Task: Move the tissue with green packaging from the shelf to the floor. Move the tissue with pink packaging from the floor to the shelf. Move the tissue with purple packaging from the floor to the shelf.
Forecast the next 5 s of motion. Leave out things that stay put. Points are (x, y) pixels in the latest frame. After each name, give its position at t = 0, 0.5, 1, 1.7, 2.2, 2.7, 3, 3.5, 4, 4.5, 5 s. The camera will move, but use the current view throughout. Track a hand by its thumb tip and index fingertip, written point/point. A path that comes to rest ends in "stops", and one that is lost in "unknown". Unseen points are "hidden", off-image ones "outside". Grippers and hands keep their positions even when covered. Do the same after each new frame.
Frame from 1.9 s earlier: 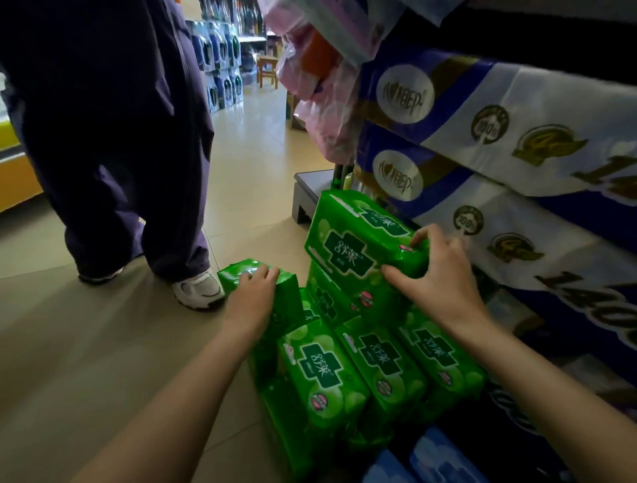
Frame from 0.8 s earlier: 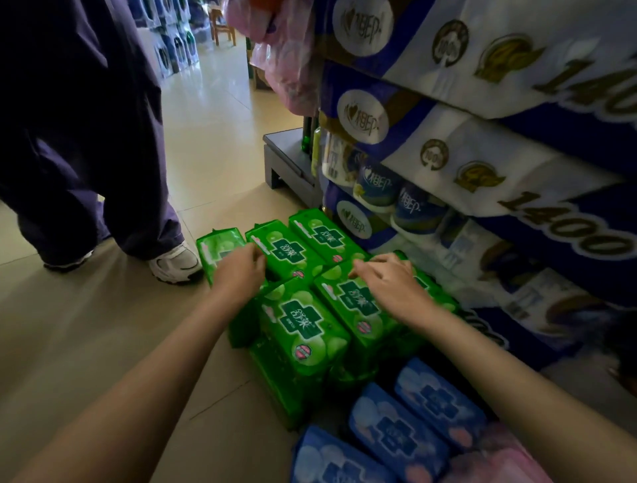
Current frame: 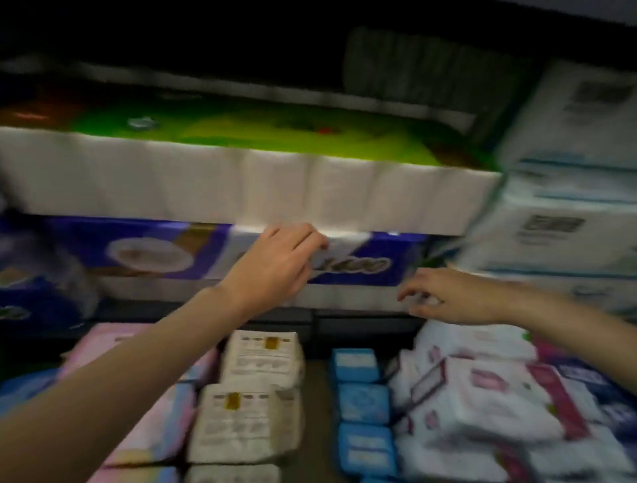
purple tissue pack: hidden (633, 347) (633, 347) (633, 347) (633, 347) (633, 347) (633, 347) outside outside outside outside
left hand: (309, 260)/(323, 245) (481, 337)/(482, 314) (498, 399)/(475, 330) (474, 417)/(464, 329) (468, 397)/(470, 335) outside outside/(628, 354) (619, 364)/(611, 335) outside/(614, 351) outside outside
right hand: (403, 303)/(390, 294) (520, 347)/(488, 319) (511, 352)/(476, 314) (495, 347)/(461, 307) (531, 346)/(503, 322) outside outside outside outside outside outside

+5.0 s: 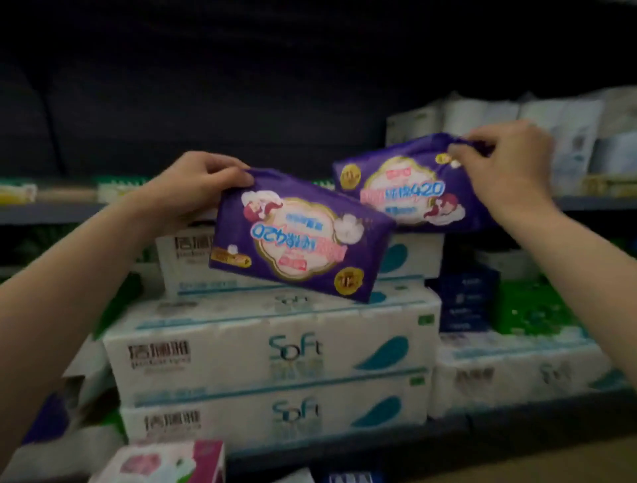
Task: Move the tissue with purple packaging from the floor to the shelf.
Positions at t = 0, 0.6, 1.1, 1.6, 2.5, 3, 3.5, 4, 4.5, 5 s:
purple tissue pack: (299, 237) (262, 143) (284, 177) (308, 147) (254, 152) (270, 171) (282, 169) (361, 155) (364, 163) (382, 148)
purple tissue pack: (413, 186) (353, 164) (350, 161) (376, 120) (348, 167) (344, 154) (353, 155) stops
left hand: (250, 182)/(260, 183) (220, 78)/(222, 76) (245, 116)/(250, 111) (293, 84)/(300, 73) (252, 159)/(249, 137) (267, 176)/(273, 157) (282, 175)/(285, 156) (271, 141)/(276, 127) (281, 143)/(286, 134) (365, 190)/(372, 187)
right hand: (450, 138)/(458, 133) (375, 152)/(374, 152) (359, 142)/(361, 156) (294, 137)/(296, 98) (349, 172)/(343, 144) (364, 150)/(356, 130) (317, 151)/(312, 135) (377, 154)/(372, 137) (381, 184)/(370, 158) (424, 186)/(414, 182)

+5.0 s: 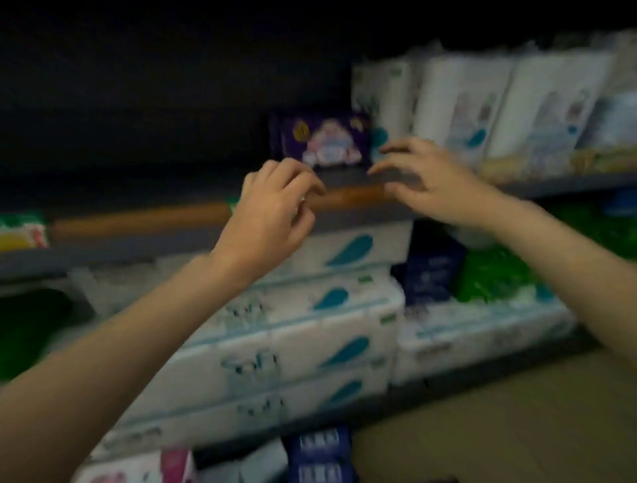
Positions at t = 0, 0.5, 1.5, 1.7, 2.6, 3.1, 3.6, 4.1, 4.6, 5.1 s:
purple tissue pack: hidden outside (445, 458) (455, 454) (512, 249) (383, 25) (348, 136) (330, 97) stops
purple tissue pack: hidden outside outside outside (427, 356) (323, 128) (267, 127) (340, 144) (332, 145) (345, 145)
left hand: (306, 205)/(316, 193) (365, 428)/(366, 425) outside outside (409, 341)/(403, 329) (296, 121)/(306, 104) (254, 112)/(254, 92) (341, 124)/(329, 97) (303, 142)/(298, 100) (279, 123)/(287, 94)
right hand: (383, 186)/(372, 173) (427, 459)/(417, 442) (452, 469)/(451, 441) (466, 469)/(463, 440) (518, 264)/(564, 234) (417, 66)/outside (349, 140)/(330, 107) (357, 145)/(350, 98) (343, 155)/(338, 101) (380, 154)/(381, 104)

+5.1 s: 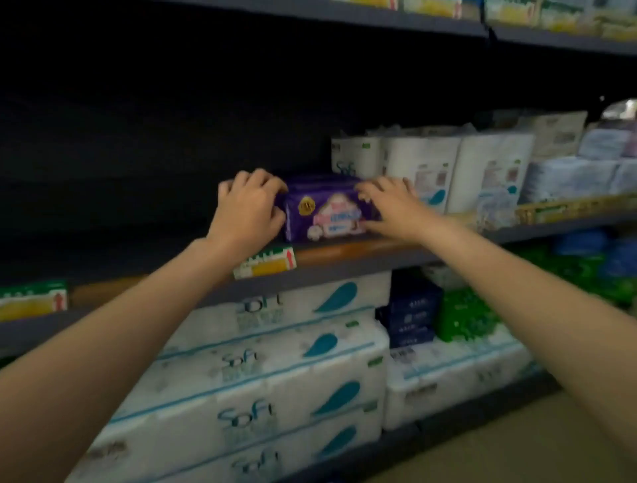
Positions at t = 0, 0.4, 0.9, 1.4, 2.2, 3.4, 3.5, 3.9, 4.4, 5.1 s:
purple tissue pack: (330, 213) (327, 189) stops
purple tissue pack: outside outside outside outside (394, 217) (354, 161) (367, 153) (354, 180) (341, 211) (339, 212)
left hand: (277, 204)/(283, 180) (372, 367)/(378, 354) outside outside/(418, 433) (365, 217)/(341, 169) (326, 141)/(323, 155) (340, 148)/(333, 158) (283, 212)/(305, 188) (281, 192)/(291, 171) (276, 180)/(273, 169)
right hand: (360, 221)/(358, 182) (451, 391)/(445, 354) outside outside/(439, 448) (410, 256)/(411, 183) (375, 148)/(374, 153) (365, 144)/(375, 137) (375, 200)/(355, 146) (348, 222)/(313, 178) (332, 224)/(284, 184)

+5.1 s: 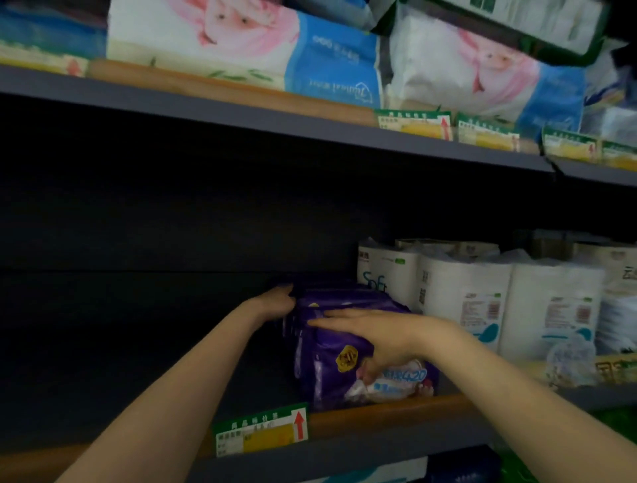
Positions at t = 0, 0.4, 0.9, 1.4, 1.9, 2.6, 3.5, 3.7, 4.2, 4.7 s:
left hand: (296, 297)/(294, 280) (301, 295)/(309, 273) (337, 369)/(341, 322) (324, 361)/(335, 323) (232, 325)/(241, 291) (276, 315)/(275, 276) (269, 338)/(287, 298) (299, 352)/(320, 297) (295, 331)/(314, 310) (340, 376)/(342, 307)
right hand: (361, 375)/(305, 313) (359, 385)/(307, 316) (421, 371)/(392, 327) (406, 350)/(388, 333) (334, 311)/(322, 285) (287, 327)/(291, 282) (286, 313)/(294, 298) (341, 313)/(341, 292) (374, 382)/(361, 308) (351, 374)/(331, 303)

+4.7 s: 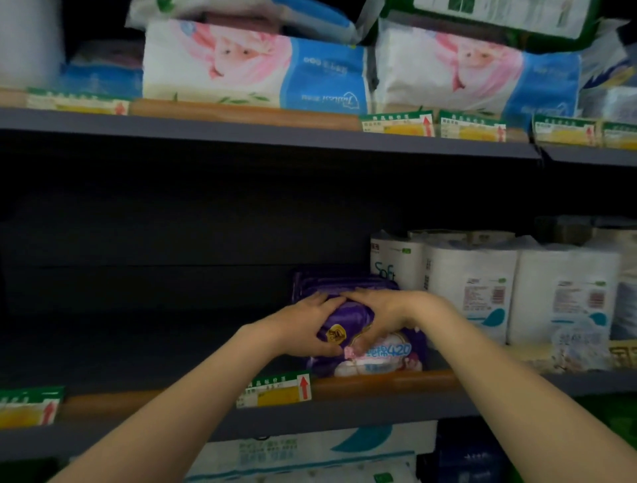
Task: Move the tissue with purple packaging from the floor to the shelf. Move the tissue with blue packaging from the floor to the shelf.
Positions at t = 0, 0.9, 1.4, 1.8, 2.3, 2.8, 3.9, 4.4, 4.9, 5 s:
purple tissue pack: (366, 341) (380, 347) (380, 347) (380, 347) (380, 347) (380, 347) (380, 347) (375, 341) stops
dark blue tissue pack: hidden outside outside outside outside outside (271, 340) (257, 305) (261, 284) (261, 280)
dark blue tissue pack: hidden outside outside outside outside outside (190, 337) (249, 337) (259, 309) (260, 306)
left hand: (342, 350)/(347, 291) outside/(260, 452) outside outside outside outside (164, 317)/(172, 286) (242, 341)/(254, 295) (258, 306)/(270, 276) (257, 308)/(271, 274)
right hand: (352, 349)/(338, 288) (349, 478)/(336, 449) outside outside outside outside (292, 292)/(282, 284) (329, 356)/(307, 302) (330, 349)/(307, 301) (330, 349)/(309, 302)

